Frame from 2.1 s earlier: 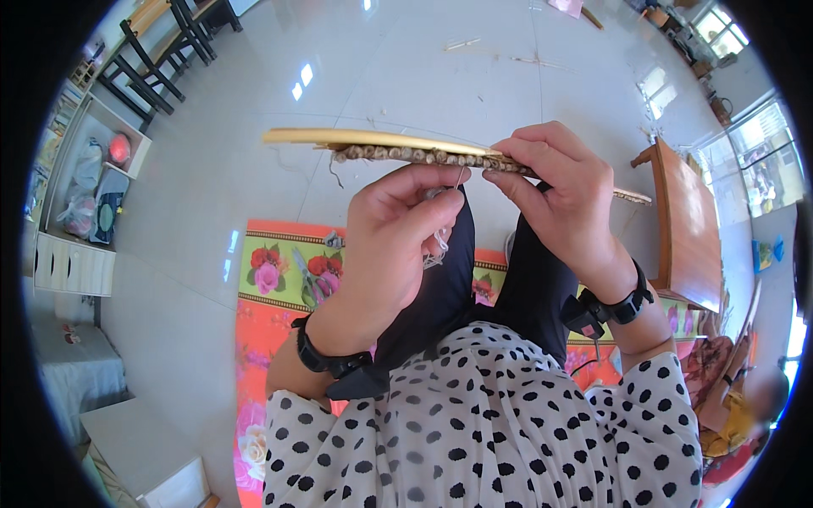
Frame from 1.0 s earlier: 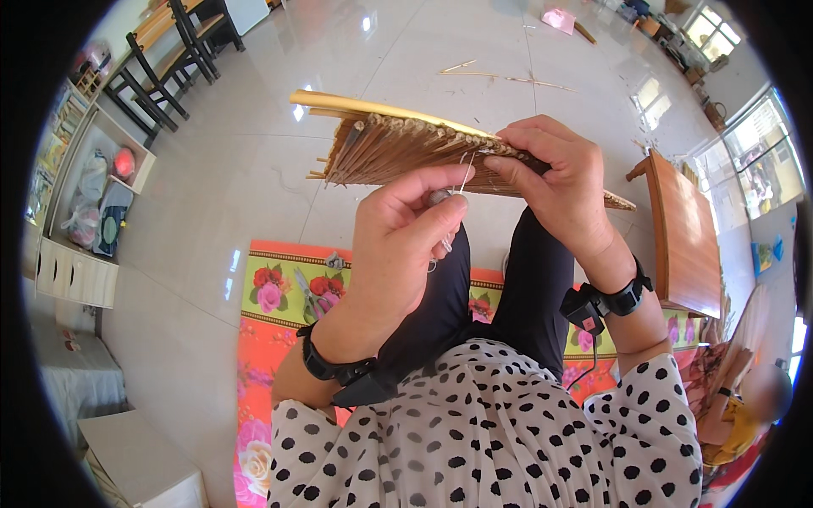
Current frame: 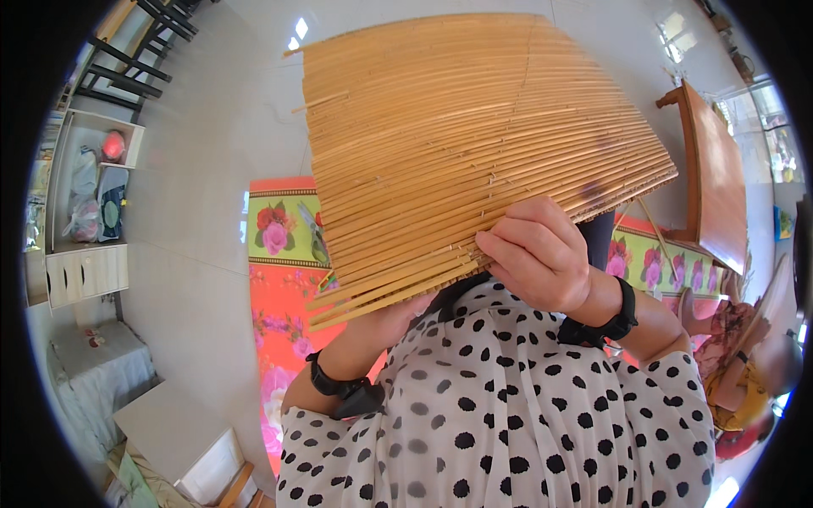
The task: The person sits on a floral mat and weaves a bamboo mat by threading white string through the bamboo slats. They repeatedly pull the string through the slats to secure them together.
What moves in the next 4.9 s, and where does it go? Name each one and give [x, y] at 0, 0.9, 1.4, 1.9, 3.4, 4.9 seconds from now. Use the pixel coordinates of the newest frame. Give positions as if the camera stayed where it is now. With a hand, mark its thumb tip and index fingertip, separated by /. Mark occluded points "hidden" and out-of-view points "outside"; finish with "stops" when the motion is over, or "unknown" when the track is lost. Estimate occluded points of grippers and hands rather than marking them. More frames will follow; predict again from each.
bamboo slat mat: [464, 146] [458, 147] [460, 147] [433, 108] [436, 39] [454, 151]
white string with needle: hidden hidden hidden [435, 204] [452, 55] [426, 316]
left hand: [426, 290]/[426, 265] [426, 289]/[425, 264] [422, 288]/[422, 263] [410, 168]/[408, 145] [431, 83]/[431, 66] [432, 288]/[433, 275]
right hand: [496, 257]/[489, 234] [503, 271]/[484, 243] [502, 267]/[485, 239] [493, 138]/[504, 103] [497, 46]/[507, 21] [498, 267]/[484, 245]

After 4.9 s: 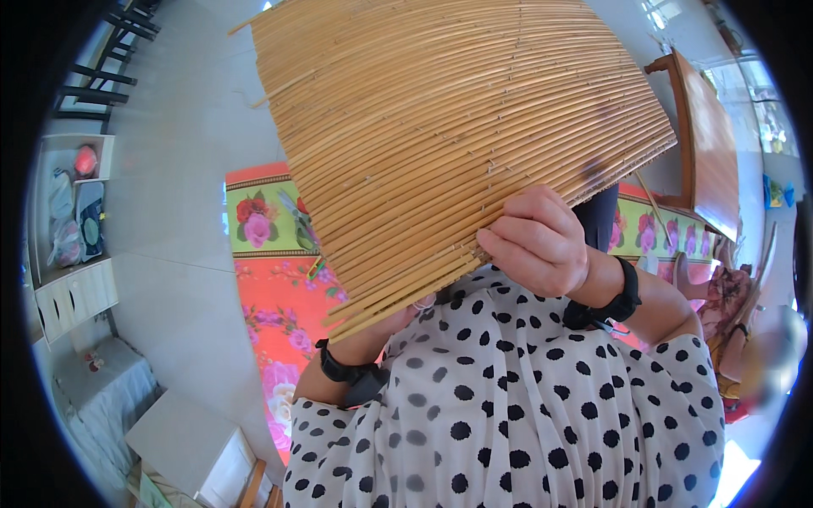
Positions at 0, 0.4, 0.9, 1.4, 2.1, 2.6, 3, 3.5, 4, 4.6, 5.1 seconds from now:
white string with needle: [424, 305] [432, 301] [435, 303] [437, 300] [436, 303] [429, 305] [426, 307] [428, 306] [445, 298] [444, 296] [434, 304]
left hand: [428, 274]/[428, 260] [426, 281]/[430, 266] [429, 277]/[437, 262] [433, 277]/[443, 262] [435, 274]/[439, 253] [427, 272]/[431, 255] [425, 271]/[430, 258] [424, 266]/[429, 259] [442, 278]/[440, 295] [439, 279]/[450, 265] [435, 282]/[438, 282]
right hand: [500, 253]/[486, 232] [503, 256]/[486, 240] [505, 255]/[488, 236] [501, 258]/[483, 242] [493, 262]/[465, 246] [493, 255]/[478, 237] [498, 257]/[480, 235] [501, 253]/[483, 230] [496, 257]/[472, 236] stops

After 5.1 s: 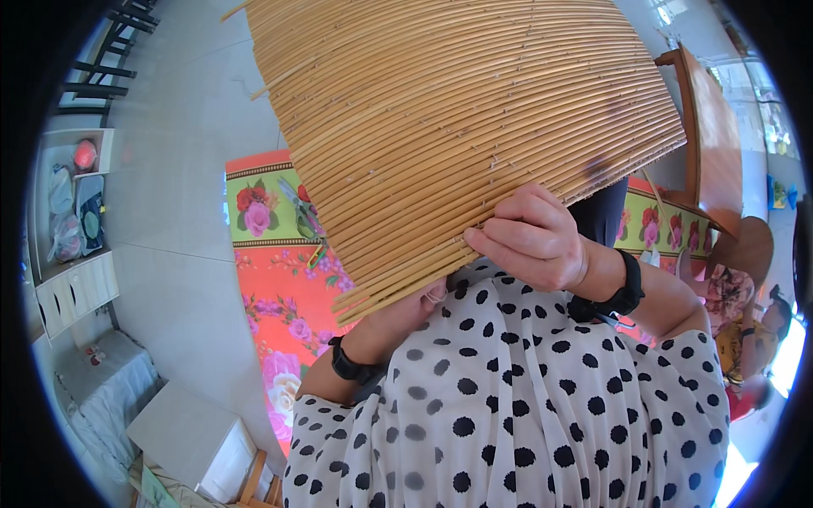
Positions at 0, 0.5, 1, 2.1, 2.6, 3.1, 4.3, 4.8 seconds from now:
bamboo slat mat: [450, 118] [448, 122] [447, 120] [478, 110] [490, 108] [465, 117] [484, 128] [475, 127]
white string with needle: [436, 297] [441, 288] hidden hidden [487, 212] [405, 113] [518, 160] [506, 145]
left hand: [437, 275]/[440, 275] [438, 267]/[440, 252] [439, 270]/[443, 255] [441, 247]/[440, 227] [513, 118]/[496, 135] unknown
right hand: [500, 254]/[476, 236] [500, 256]/[475, 238] [495, 254]/[473, 237] [486, 254]/[469, 240] [482, 261]/[462, 248] [483, 261]/[464, 251] [512, 258]/[494, 247] [505, 258]/[485, 252]

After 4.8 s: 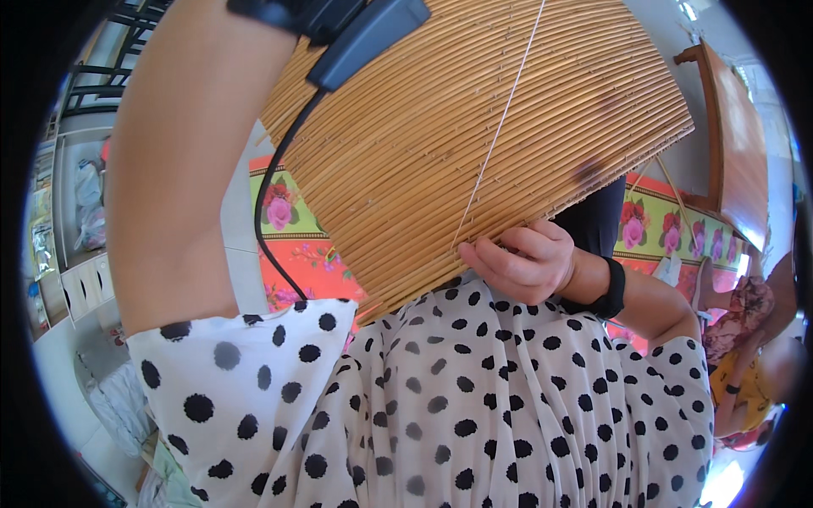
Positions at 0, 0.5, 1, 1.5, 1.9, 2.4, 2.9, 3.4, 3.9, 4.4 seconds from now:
white string with needle: [493, 143] [494, 135] [474, 125] [469, 136] stops

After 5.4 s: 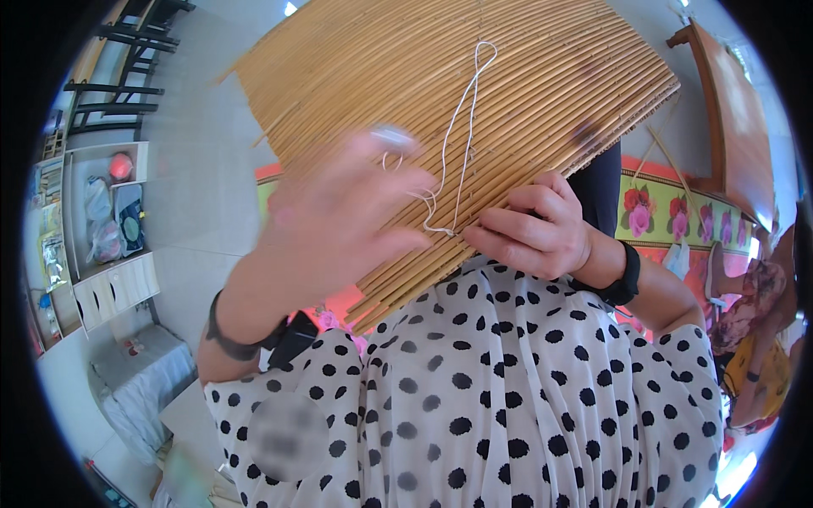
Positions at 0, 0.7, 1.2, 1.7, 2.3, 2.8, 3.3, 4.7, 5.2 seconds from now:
bamboo slat mat: [445, 117] [377, 32] outside [389, 65] [430, 145] [430, 148] [391, 124] [424, 133] [389, 115]
white string with needle: [450, 133] [450, 133] [512, 30] [380, 159] [486, 182] [489, 205] [455, 103] hidden hidden
left hand: [399, 210]/[401, 175] [395, 106]/[404, 94] [515, 146]/[548, 173] [285, 244]/[291, 248] [313, 290]/[316, 292] [396, 267]/[399, 254] [427, 243]/[433, 224] [367, 269]/[372, 273] [361, 217]/[366, 221]
right hand: [491, 239]/[476, 233] [467, 30]/outside outside [477, 88]/[473, 50] [503, 256]/[471, 243] [500, 254]/[471, 243] [481, 175]/[445, 146] [493, 257]/[450, 234] [462, 184]/[420, 162]

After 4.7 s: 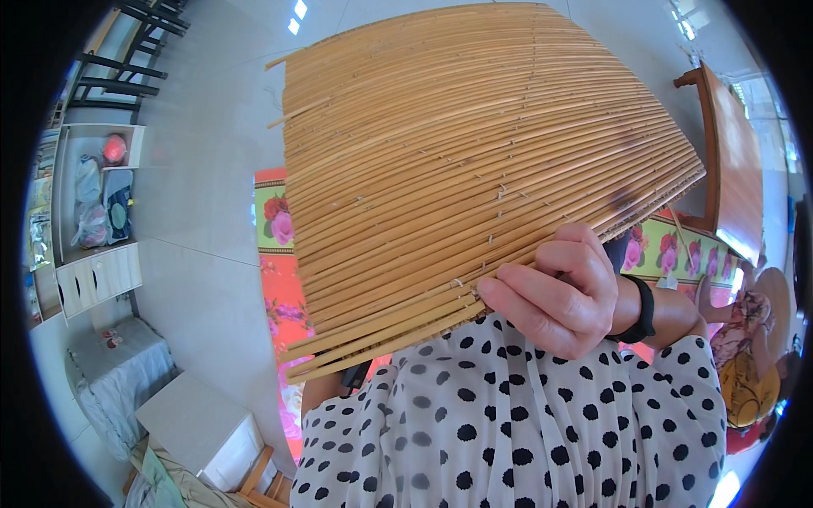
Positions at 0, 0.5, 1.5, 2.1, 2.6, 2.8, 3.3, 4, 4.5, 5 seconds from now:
bamboo slat mat: [470, 171] [451, 153] outside outside outside [454, 24] [463, 147] stops
white string with needle: hidden hidden [454, 60] outside [493, 20] [485, 82] hidden hidden hidden hidden
left hand: [362, 286]/[367, 290] [363, 234]/[368, 238] [294, 132]/[295, 117] [446, 20]/[443, 0] [452, 28]/[457, 8] [454, 124]/[463, 105] [445, 282]/[447, 277] [449, 294]/[441, 264] [456, 289]/[451, 255] [448, 288]/[444, 263]
right hand: [520, 300]/[492, 280] [508, 231]/[486, 213] outside outside outside [545, 62]/[539, 8] [510, 263]/[491, 245] [503, 273]/[487, 250] stops

